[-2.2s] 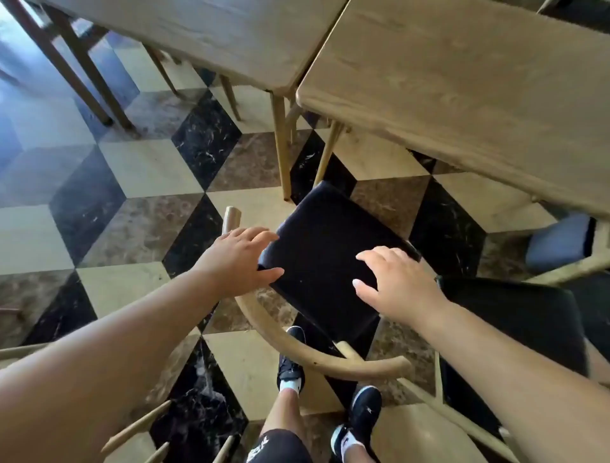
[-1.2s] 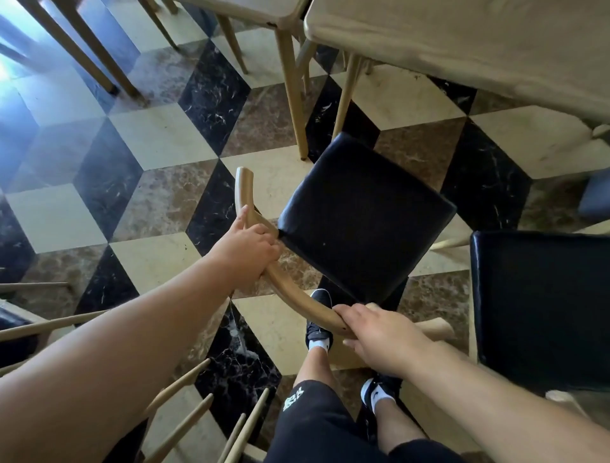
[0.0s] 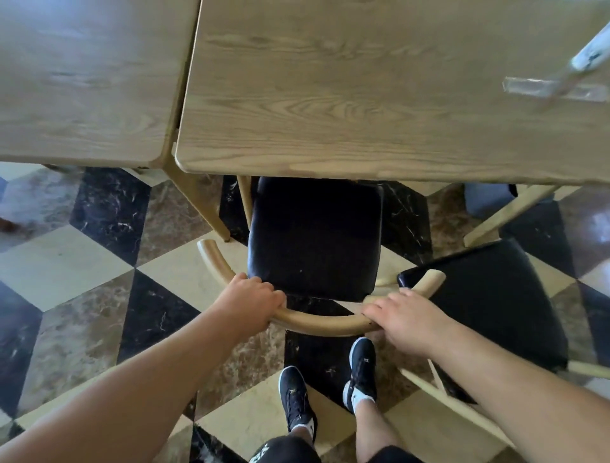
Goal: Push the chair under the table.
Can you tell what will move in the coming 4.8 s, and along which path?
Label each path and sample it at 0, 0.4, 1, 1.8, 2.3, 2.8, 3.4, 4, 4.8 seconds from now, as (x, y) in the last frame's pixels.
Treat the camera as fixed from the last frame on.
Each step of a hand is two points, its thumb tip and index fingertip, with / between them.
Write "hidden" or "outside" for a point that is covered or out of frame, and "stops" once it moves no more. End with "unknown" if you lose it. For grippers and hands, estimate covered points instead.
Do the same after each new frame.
wooden chair with black seat: (315, 243) (319, 228) (322, 213) (322, 213) (322, 213) (322, 213) (322, 213) (322, 213) (318, 221)
wooden chair with black seat: (494, 304) (494, 304) (494, 304) (494, 304) (494, 326) (500, 319) (501, 257) (510, 216) (535, 213)
left hand: (269, 313)/(277, 301) (279, 275)/(286, 262) (330, 275)/(328, 226) (605, 441)/(598, 386) outside outside (554, 342)/(546, 326) (538, 253)/(529, 238) (430, 236)/(420, 218)
right hand: (377, 324)/(360, 305) (379, 280)/(371, 268) (403, 268)/(403, 231) outside outside outside outside (599, 264)/(605, 253) (526, 254)/(519, 227)

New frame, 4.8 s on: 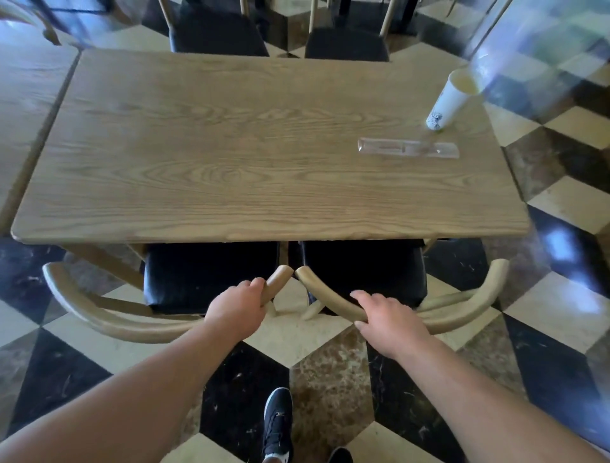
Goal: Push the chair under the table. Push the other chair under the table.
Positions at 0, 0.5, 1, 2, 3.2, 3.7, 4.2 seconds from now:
wooden chair with black seat: (367, 275) (405, 277) stops
left hand: (266, 303)/(262, 282) outside unknown
right hand: (355, 318)/(354, 288) outside unknown

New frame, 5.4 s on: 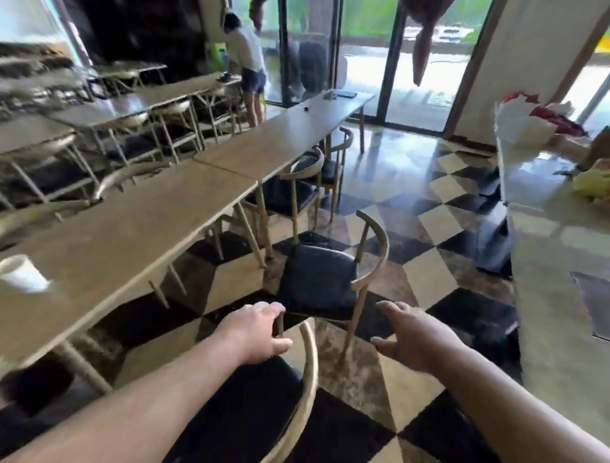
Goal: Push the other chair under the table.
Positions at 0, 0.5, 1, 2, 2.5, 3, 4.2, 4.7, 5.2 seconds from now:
wooden chair with black seat: (246, 410) (246, 410) (242, 389) (189, 353) (164, 327) (158, 322) stops
wooden chair with black seat: (322, 282) (322, 282) (322, 282) (322, 282) (322, 282) (322, 282) (322, 282) (320, 276) (308, 274)
left hand: (294, 338)/(284, 303) (247, 371)/(234, 359) outside (192, 400)/(185, 397) (153, 358)/(147, 352) (136, 336)/(131, 332) (319, 251)/(313, 246) (394, 249)/(378, 248) (365, 258)/(359, 257)
right hand: (368, 338)/(374, 298) (291, 351)/(288, 339) (318, 394)/(305, 384) (245, 332)/(238, 330) (206, 300)/(200, 299) (188, 282)/(183, 282) (367, 241)/(359, 231) (390, 237)/(377, 235) (370, 240)/(362, 241)

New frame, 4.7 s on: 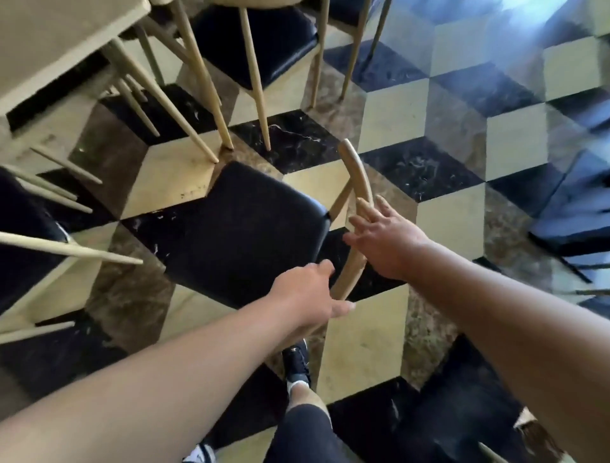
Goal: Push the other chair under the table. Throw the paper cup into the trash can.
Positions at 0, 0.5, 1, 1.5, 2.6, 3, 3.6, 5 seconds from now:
wooden chair with black seat: (29, 243) (29, 243) (29, 243) (29, 243) outside outside outside outside
wooden chair with black seat: (253, 234) (236, 231) (185, 200) (152, 169) (151, 159) (148, 160) (140, 175) (140, 175)
left hand: (353, 302)/(329, 270) (293, 284)/(286, 273) (174, 240)/(166, 233) (94, 186)/(86, 177) outside outside outside unknown
right hand: (366, 251)/(343, 232) (324, 238)/(310, 230) (213, 201)/(208, 194) (146, 146)/(137, 143) (46, 165)/(34, 156) (14, 163)/(11, 153) outside outside

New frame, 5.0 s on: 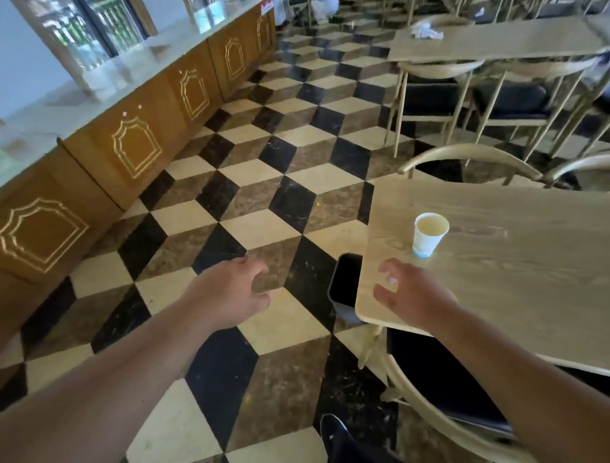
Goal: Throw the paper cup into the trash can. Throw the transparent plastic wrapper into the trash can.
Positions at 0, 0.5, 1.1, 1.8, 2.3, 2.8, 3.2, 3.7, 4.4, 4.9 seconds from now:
white paper cup: (429, 235) (429, 235) (429, 235) (429, 235) (429, 235) (380, 225) (349, 231) (361, 237) stops
transparent plastic wrapper: (478, 232) (478, 232) (478, 232) (478, 232) (478, 232) (478, 232) (478, 232) (478, 232) (466, 226) (392, 218)
left hand: (273, 292)/(267, 262) (272, 203)/(276, 184) (324, 171)/(340, 161) (389, 197)/(408, 190) (400, 213)/(418, 208) stops
right hand: (373, 288)/(379, 273) (325, 211)/(336, 205) (360, 216)/(375, 221) (395, 231)/(411, 242) (407, 225)/(429, 239) (367, 213)/(385, 224) (338, 229)/(357, 236) (361, 204)/(367, 208) (443, 223)/(467, 225) (380, 214)/(379, 214)

